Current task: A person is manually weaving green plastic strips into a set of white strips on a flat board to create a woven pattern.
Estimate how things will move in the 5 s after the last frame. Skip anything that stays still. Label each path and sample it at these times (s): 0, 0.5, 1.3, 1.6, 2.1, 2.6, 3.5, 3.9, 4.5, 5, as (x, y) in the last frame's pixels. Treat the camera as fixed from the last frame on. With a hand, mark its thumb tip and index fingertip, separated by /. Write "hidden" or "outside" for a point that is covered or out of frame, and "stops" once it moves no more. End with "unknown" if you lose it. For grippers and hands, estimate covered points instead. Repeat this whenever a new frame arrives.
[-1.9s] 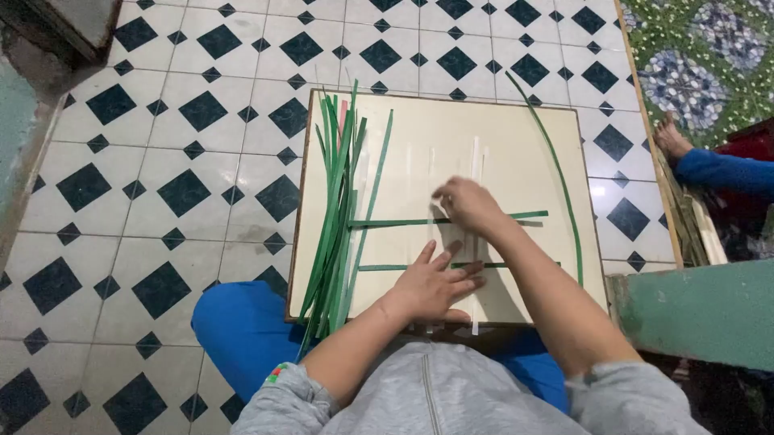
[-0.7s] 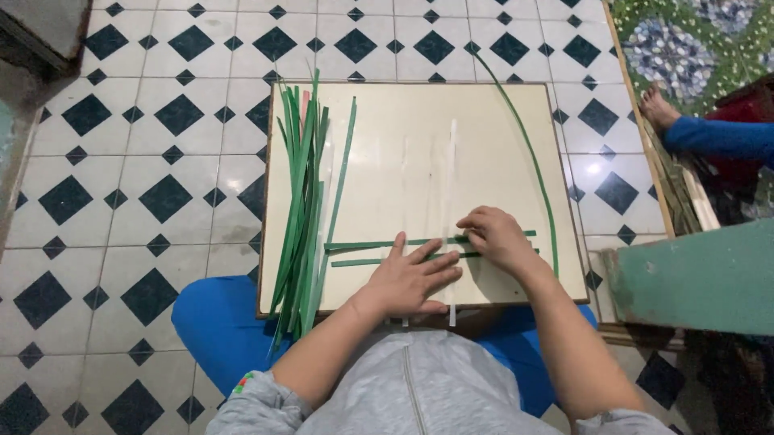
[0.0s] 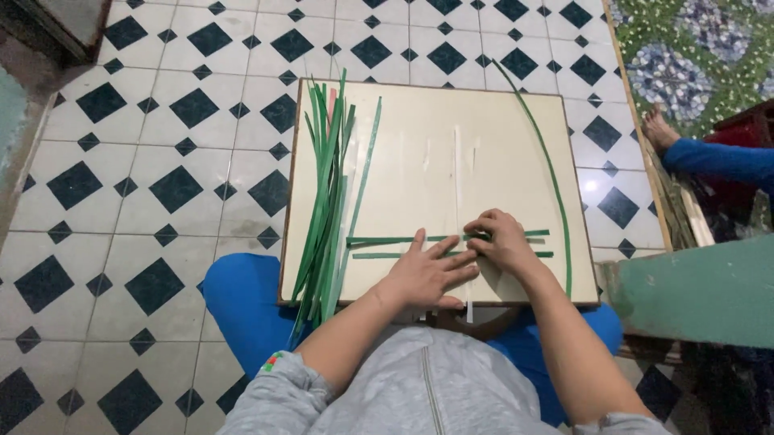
left hand: (467, 304)/(479, 270) (476, 303)/(485, 267) (468, 302)/(475, 266) (455, 302)/(476, 260) (458, 302)/(477, 264) (467, 306)/(475, 268) (468, 304)/(466, 276) (468, 305)/(462, 280) (464, 309)/(479, 271) (468, 309)/(480, 273)
right hand: (472, 241)/(466, 230) (476, 238)/(471, 235) (475, 237)/(469, 230) (475, 236)/(469, 229) (472, 239)/(471, 240) (479, 241)/(476, 236) (394, 261)/(381, 242) (395, 256)/(385, 243) (481, 264)/(474, 245) (484, 260)/(478, 251)

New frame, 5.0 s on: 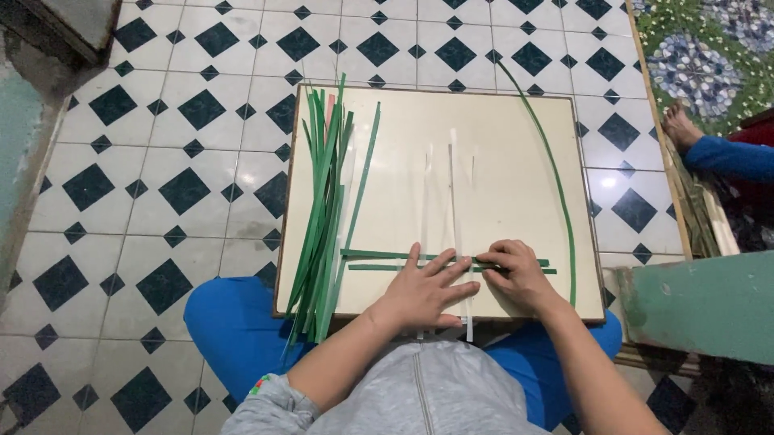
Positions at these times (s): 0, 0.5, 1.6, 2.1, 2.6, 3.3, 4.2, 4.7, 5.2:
left hand: (465, 324)/(479, 286) (466, 326)/(477, 287) (458, 326)/(453, 287) (460, 320)/(434, 306) (469, 320)/(476, 284) stops
right hand: (485, 270)/(479, 260) (448, 234)/(452, 238) (420, 233)/(425, 241) (387, 240)/(390, 237) (447, 228)/(444, 220) (462, 243)/(453, 218) (460, 239)/(463, 200) (465, 241)/(471, 202) (450, 246)/(447, 208)

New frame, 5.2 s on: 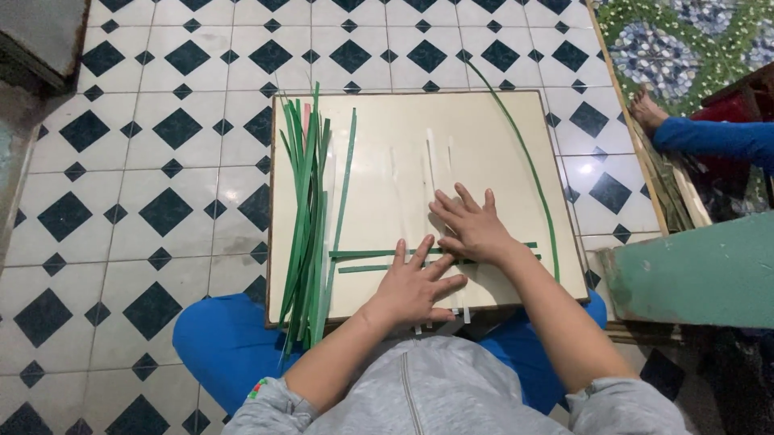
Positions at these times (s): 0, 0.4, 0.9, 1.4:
right hand: (435, 242)/(429, 205) (434, 245)/(429, 205) (429, 239)/(428, 201) (406, 245)/(398, 212)

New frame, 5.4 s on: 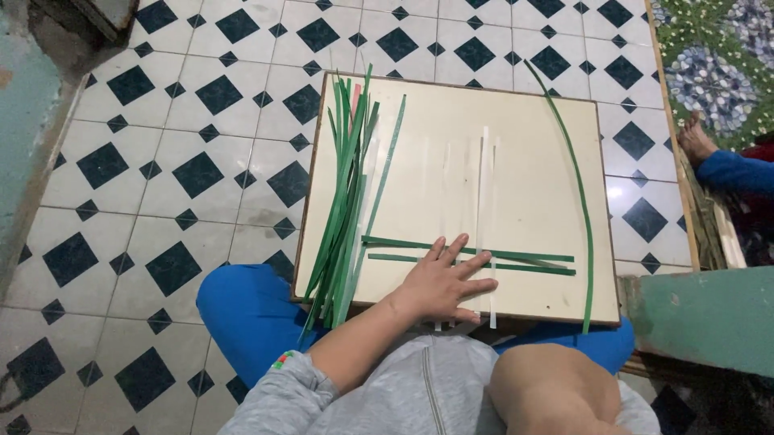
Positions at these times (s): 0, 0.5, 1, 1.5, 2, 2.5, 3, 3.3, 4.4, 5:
green plastic strip: (381, 187) (381, 187) (381, 187) (381, 187) (381, 187) (374, 196) (390, 203) (399, 194) (699, 253) (689, 238)
left hand: (483, 322)/(495, 284) (486, 321)/(501, 278) (485, 319)/(452, 295) (492, 326)/(471, 286) (492, 317)/(473, 291) (478, 316)/(491, 281) stops
right hand: outside (415, 233)/(408, 207) (415, 256)/(419, 219) (421, 259)/(421, 221) (410, 219)/(400, 207) (377, 226)/(379, 217) (376, 221)/(376, 214) (380, 204)/(385, 203) (611, 242)/(608, 247) (606, 233)/(606, 237)

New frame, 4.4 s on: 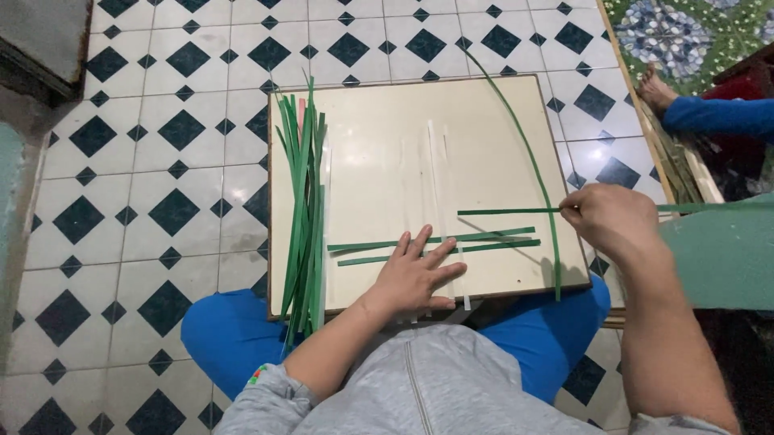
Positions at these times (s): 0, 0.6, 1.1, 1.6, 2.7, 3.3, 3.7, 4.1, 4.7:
green plastic strip: (629, 208) (621, 195) (589, 199) (557, 194) (554, 184) (526, 203) (529, 194) (532, 197) (520, 201)
right hand: (564, 209)/(563, 215) (559, 202)/(561, 205) (540, 189)/(539, 185) (533, 198)/(531, 192) (501, 189)/(498, 186) (501, 204)/(494, 200) (480, 195)/(478, 196) (482, 202)/(480, 200) (476, 209)/(471, 207)

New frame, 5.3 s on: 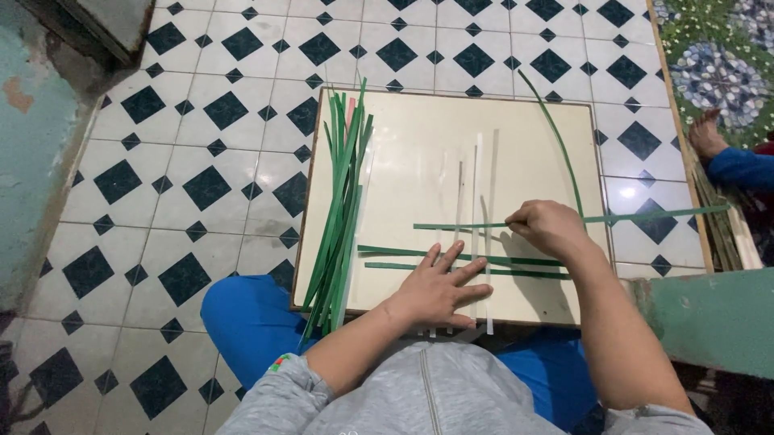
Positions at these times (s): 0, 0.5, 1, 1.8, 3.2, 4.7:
green plastic strip: (568, 220) (571, 228) (554, 230) (583, 216) (526, 224) (513, 244)
right hand: (514, 226)/(508, 223) (514, 231)/(509, 230) (514, 220)/(504, 216) (518, 220)/(510, 220) (494, 235)/(479, 230) (477, 236)/(478, 233)

